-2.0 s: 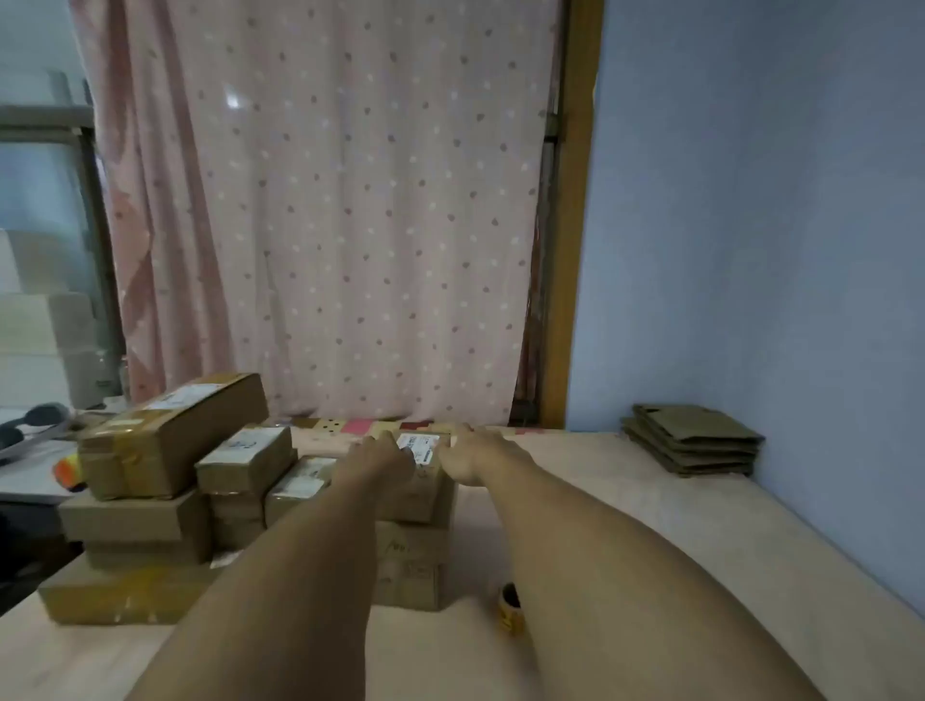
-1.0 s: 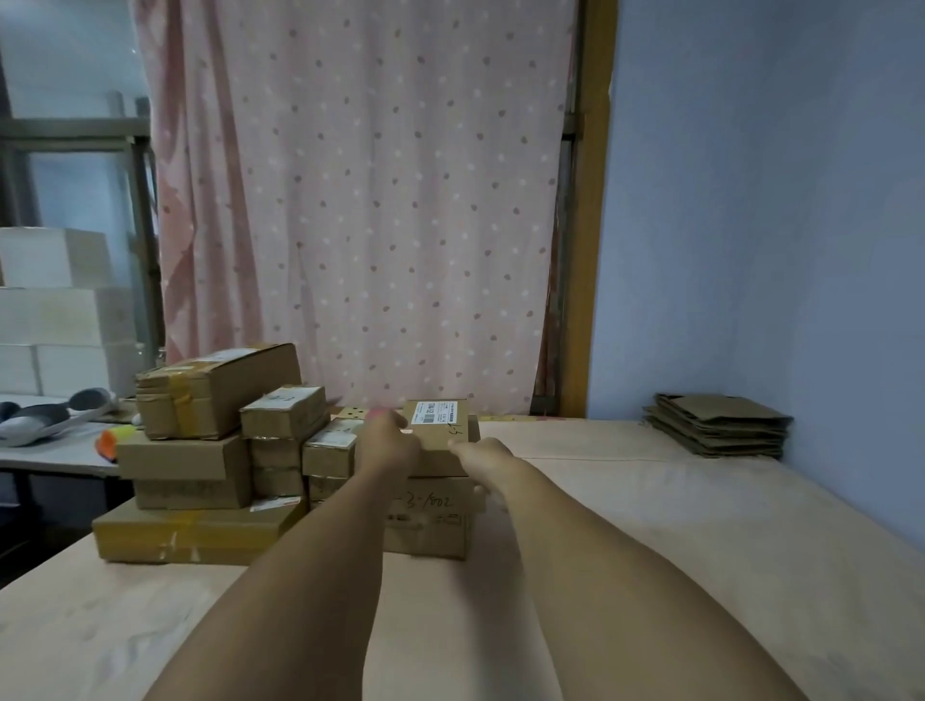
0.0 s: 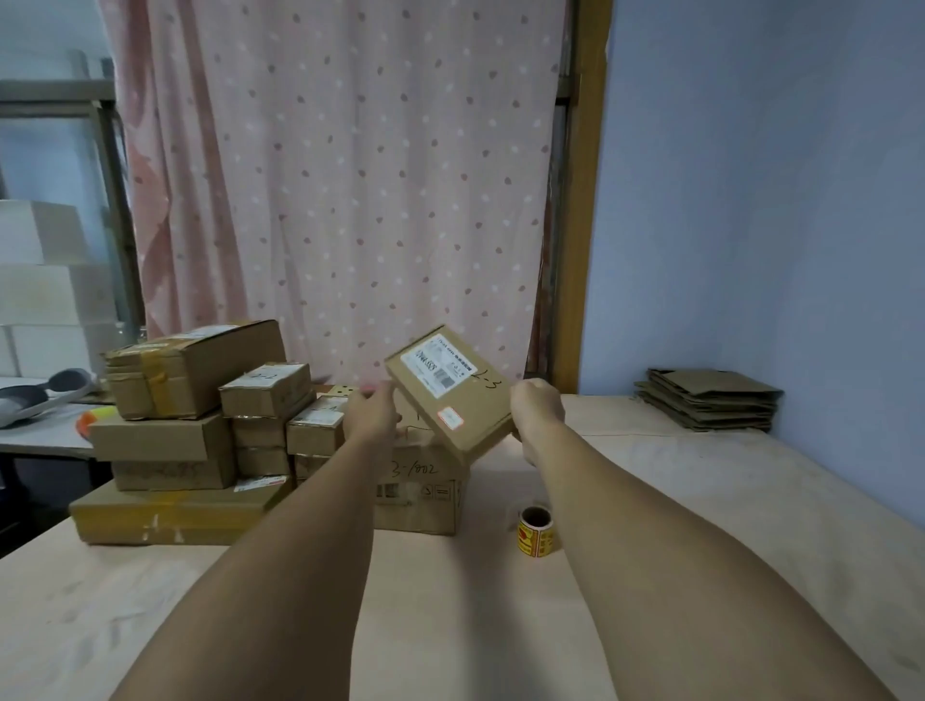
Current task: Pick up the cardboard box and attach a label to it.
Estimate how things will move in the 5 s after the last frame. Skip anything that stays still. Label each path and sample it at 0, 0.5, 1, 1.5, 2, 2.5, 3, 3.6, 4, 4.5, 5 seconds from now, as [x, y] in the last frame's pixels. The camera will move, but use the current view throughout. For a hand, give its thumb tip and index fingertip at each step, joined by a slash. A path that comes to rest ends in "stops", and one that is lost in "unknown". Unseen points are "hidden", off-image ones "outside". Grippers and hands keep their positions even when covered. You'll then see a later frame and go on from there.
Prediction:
flat cardboard box with barcode label: [452, 390] [500, 458] [506, 531] [499, 605] stops
roll of yellow labels: [536, 530] [536, 530] [536, 530] [536, 530] [530, 529] [526, 516] [522, 475] [488, 500] [464, 497] [447, 522] [449, 503]
left hand: [393, 382]/[387, 393] [445, 479]/[442, 473] [439, 538]/[437, 535] [440, 610]/[415, 602] [453, 551]/[442, 548] [514, 543]/[523, 479] [528, 484]/[505, 455] [501, 518]/[500, 484] [489, 479]/[487, 473] [497, 478]/[490, 484] [479, 460]/[476, 469]
right hand: [523, 395]/[511, 388] [565, 413]/[569, 428] [557, 474]/[575, 496] [561, 572]/[569, 569] [542, 530]/[540, 512] [534, 499]/[528, 504] [527, 451]/[523, 459] [528, 468]/[535, 456] [538, 450]/[532, 455] [522, 471]/[516, 463] [519, 475]/[522, 455]

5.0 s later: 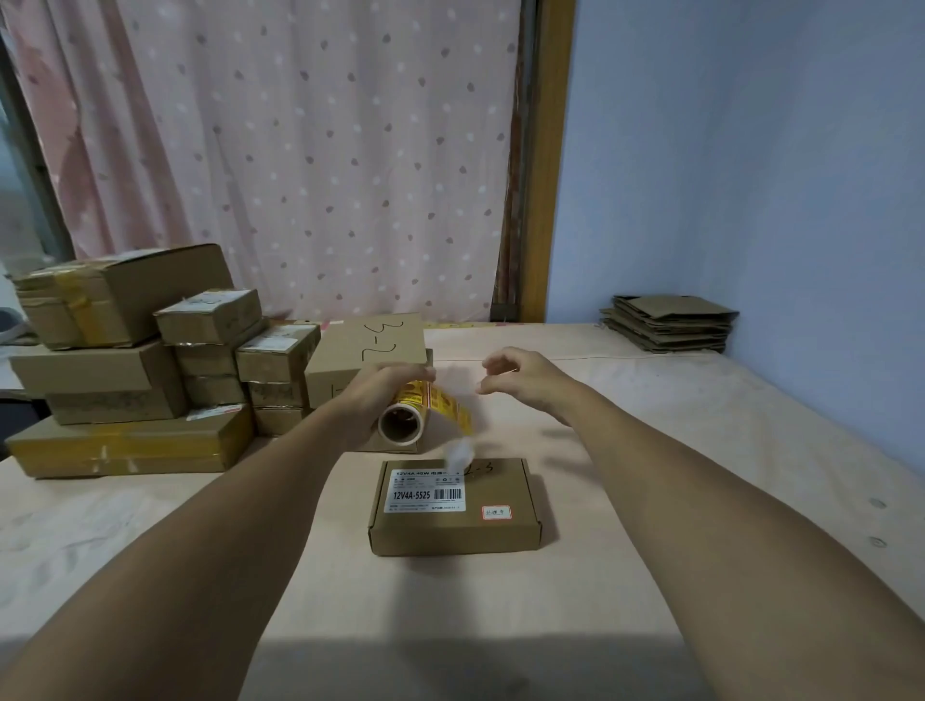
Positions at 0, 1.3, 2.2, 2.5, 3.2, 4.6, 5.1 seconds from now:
roll of yellow labels: [405, 418] [424, 417] [421, 410] [424, 408] [409, 399] [432, 429] [408, 434]
yellow fragile sticker: hidden hidden hidden [446, 367] [477, 372] [495, 483] [496, 482]
left hand: [434, 375]/[432, 385] [421, 407]/[435, 383] [428, 400]/[440, 374] [427, 396]/[434, 374] [407, 375]/[398, 367] [437, 437]/[430, 406] [403, 448]/[400, 412]
right hand: [475, 390]/[479, 371] [436, 387]/[435, 363] [444, 368]/[443, 372] [461, 359]/[455, 361] [495, 358]/[492, 359] [492, 478]/[499, 466] [482, 469]/[502, 463]

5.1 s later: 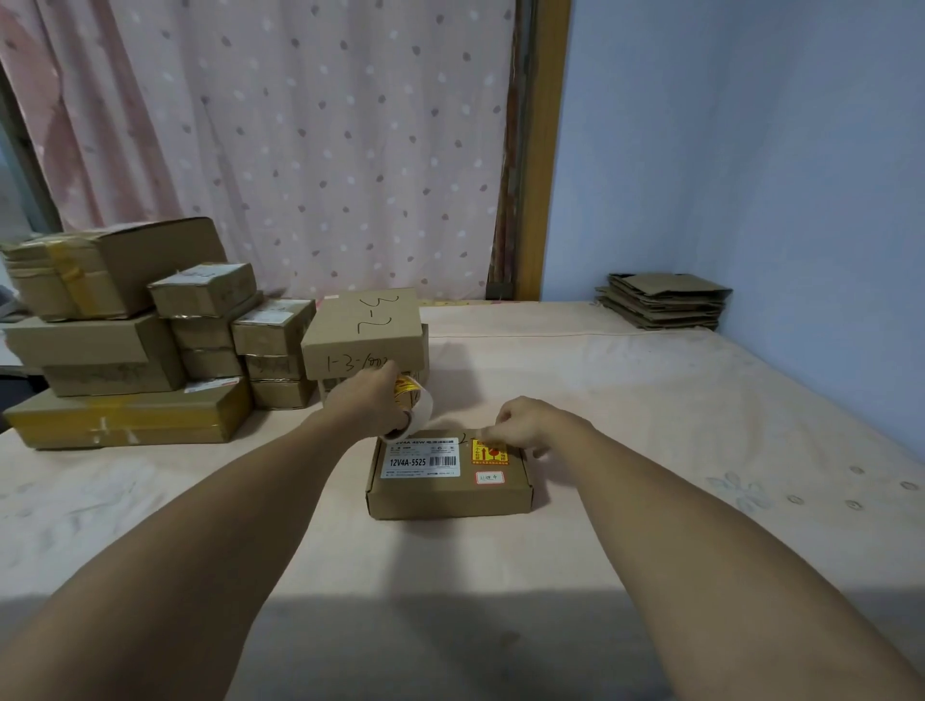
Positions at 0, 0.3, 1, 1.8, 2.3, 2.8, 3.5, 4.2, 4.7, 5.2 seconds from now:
flat cardboard box with barcode label: [449, 473] [449, 473] [449, 473] [450, 473] [449, 458] [501, 398] [739, 396] [764, 389] stops
roll of yellow labels: [405, 405] [372, 412] [357, 413] [325, 442] stops
yellow fragile sticker: [490, 451] [490, 452] [489, 447] [490, 452] [487, 439] [539, 390] [774, 408] [790, 399] stops
left hand: [399, 418]/[396, 383] [358, 429]/[359, 391] [366, 424]/[339, 398] [390, 427]/[378, 425] [394, 430]/[381, 425] [429, 374]/[430, 369] [753, 421]/[730, 408] [776, 405]/[751, 402] [730, 403]/[711, 391] [494, 330]/[484, 320]
right hand: [477, 438]/[497, 433] [471, 451]/[500, 438] [469, 463]/[494, 435] [491, 442]/[508, 461] [502, 440]/[514, 444] [546, 401]/[554, 408] [783, 418]/[799, 427] [808, 411]/[835, 419] [750, 399]/[779, 394] [545, 329]/[557, 321]

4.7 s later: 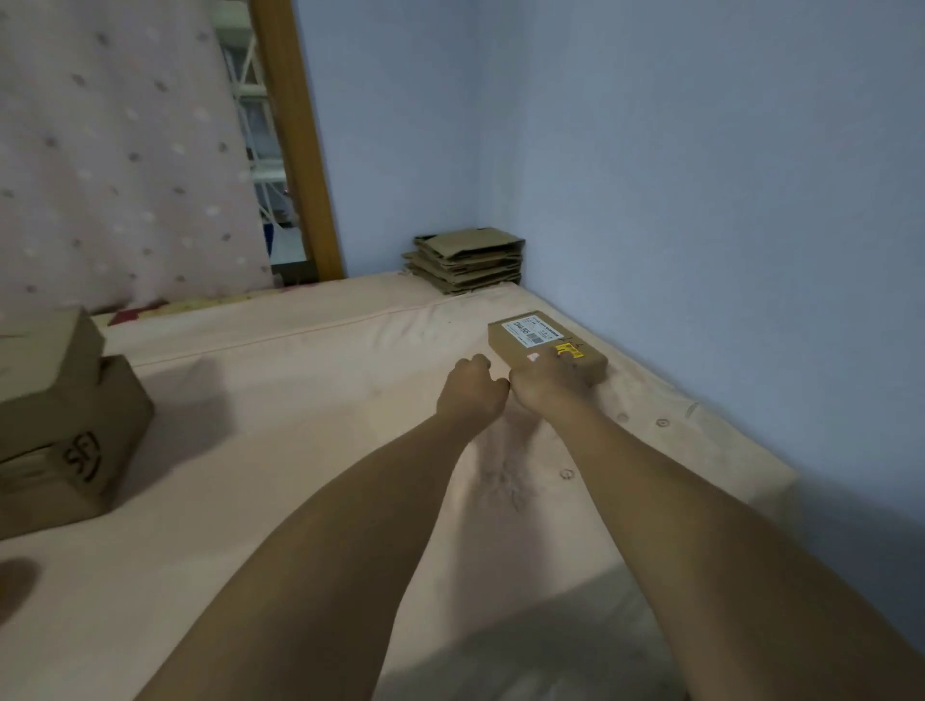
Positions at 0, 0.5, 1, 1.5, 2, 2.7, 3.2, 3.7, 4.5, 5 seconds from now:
cardboard box marked 3-2: [40, 373] [40, 373] [64, 374] [88, 369] [133, 344] [216, 382] [202, 409] [236, 514] [203, 553] [203, 553]
left hand: [499, 378]/[484, 365] [142, 368]/[141, 350] outside outside outside outside outside/[9, 472] [25, 599]/[16, 606] outside outside
right hand: [517, 368]/[547, 354] [223, 351]/[261, 328] outside/[31, 339] [29, 364]/[81, 366] [109, 340]/[123, 346] [255, 332]/[258, 322] [214, 389]/[254, 402] [245, 483]/[265, 490] [101, 489]/[120, 469] outside

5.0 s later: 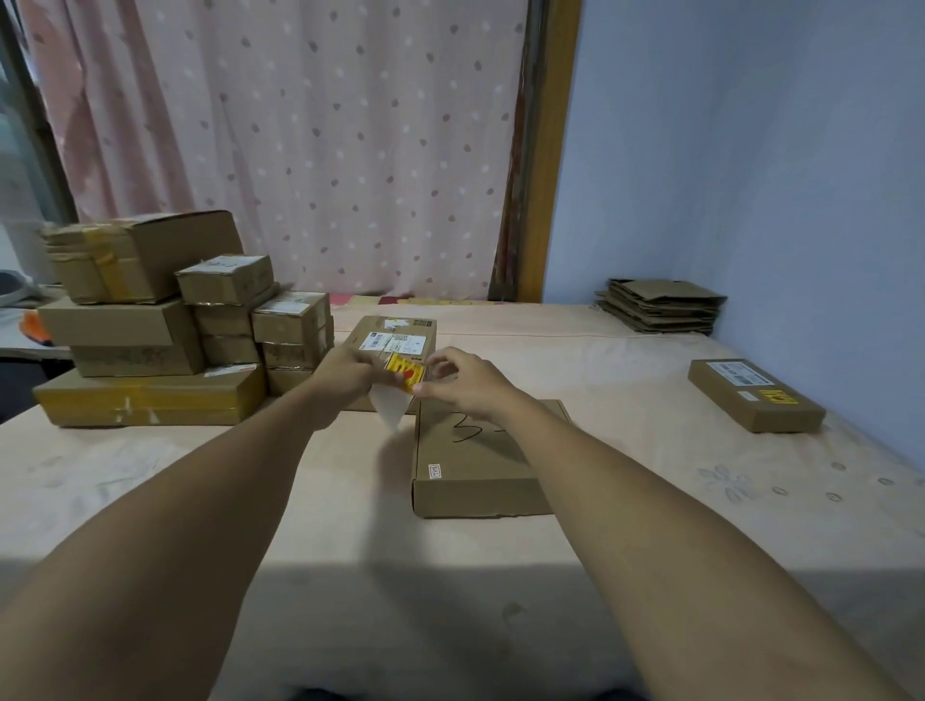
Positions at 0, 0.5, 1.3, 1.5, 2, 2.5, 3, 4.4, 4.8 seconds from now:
roll of yellow labels: [396, 376] [441, 355] [445, 358] [444, 358] [451, 358] [460, 372] [422, 384] hidden [340, 431]
yellow fragile sticker: hidden hidden hidden hidden [470, 357] [576, 360] hidden [532, 433] [537, 432]
left hand: [402, 383]/[393, 379] [438, 364]/[443, 360] [449, 365]/[453, 356] [455, 358]/[454, 355] [457, 365]/[453, 356] [463, 369]/[458, 363] [414, 375]/[410, 375] [383, 430]/[358, 423] [431, 414]/[407, 439]
right hand: [415, 385]/[427, 365] [440, 359]/[455, 333] [448, 344]/[458, 336] [452, 339]/[457, 337] [478, 337]/[473, 342] [591, 354]/[580, 361] [539, 412]/[544, 418] [541, 416]/[566, 410] [517, 421]/[567, 428]

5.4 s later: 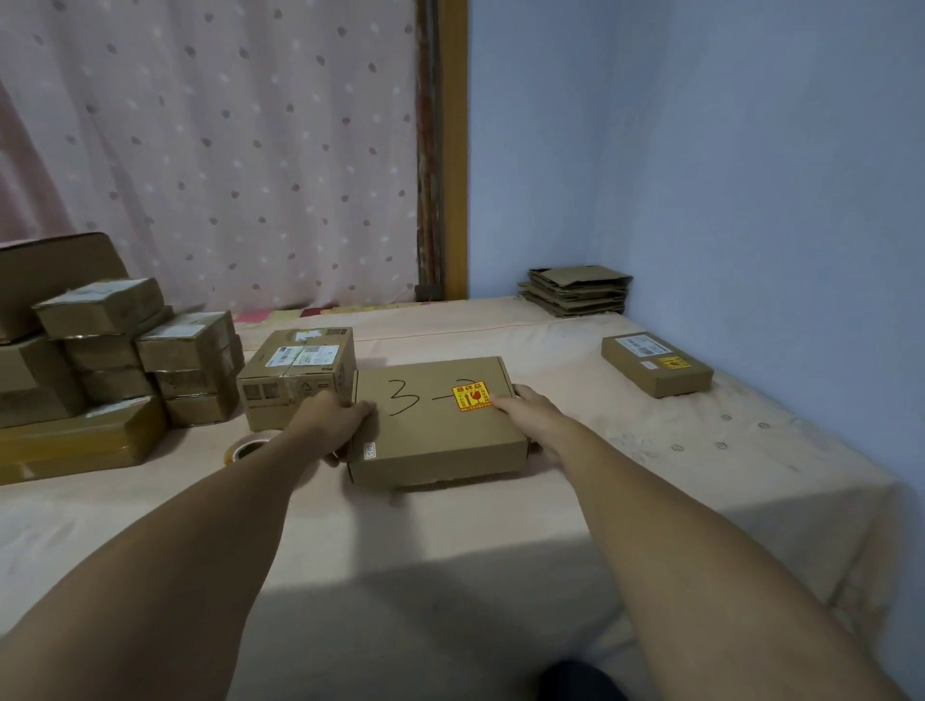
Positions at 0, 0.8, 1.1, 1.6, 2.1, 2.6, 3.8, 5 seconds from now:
cardboard box marked 3-2: [437, 419] [639, 360] [672, 347] stops
SF cardboard shipping box: [299, 374] [299, 374] [299, 374] [299, 374] [299, 374] [299, 374] [351, 389] [410, 411]
yellow fragile sticker: [471, 396] [671, 357] [695, 344] stops
left hand: [368, 404]/[357, 429] [589, 356]/[568, 371] [668, 357]/[642, 356] [669, 354]/[655, 350] [628, 355]/[608, 355] [456, 354]/[442, 345] [302, 376]/[291, 381] [347, 392]/[330, 407]
right hand: [493, 395]/[496, 395] [689, 373]/[700, 383] [707, 354]/[724, 367] [707, 348]/[720, 376] [702, 348]/[730, 354] [508, 337]/[520, 329] [362, 358]/[377, 364] [435, 369]/[448, 374]

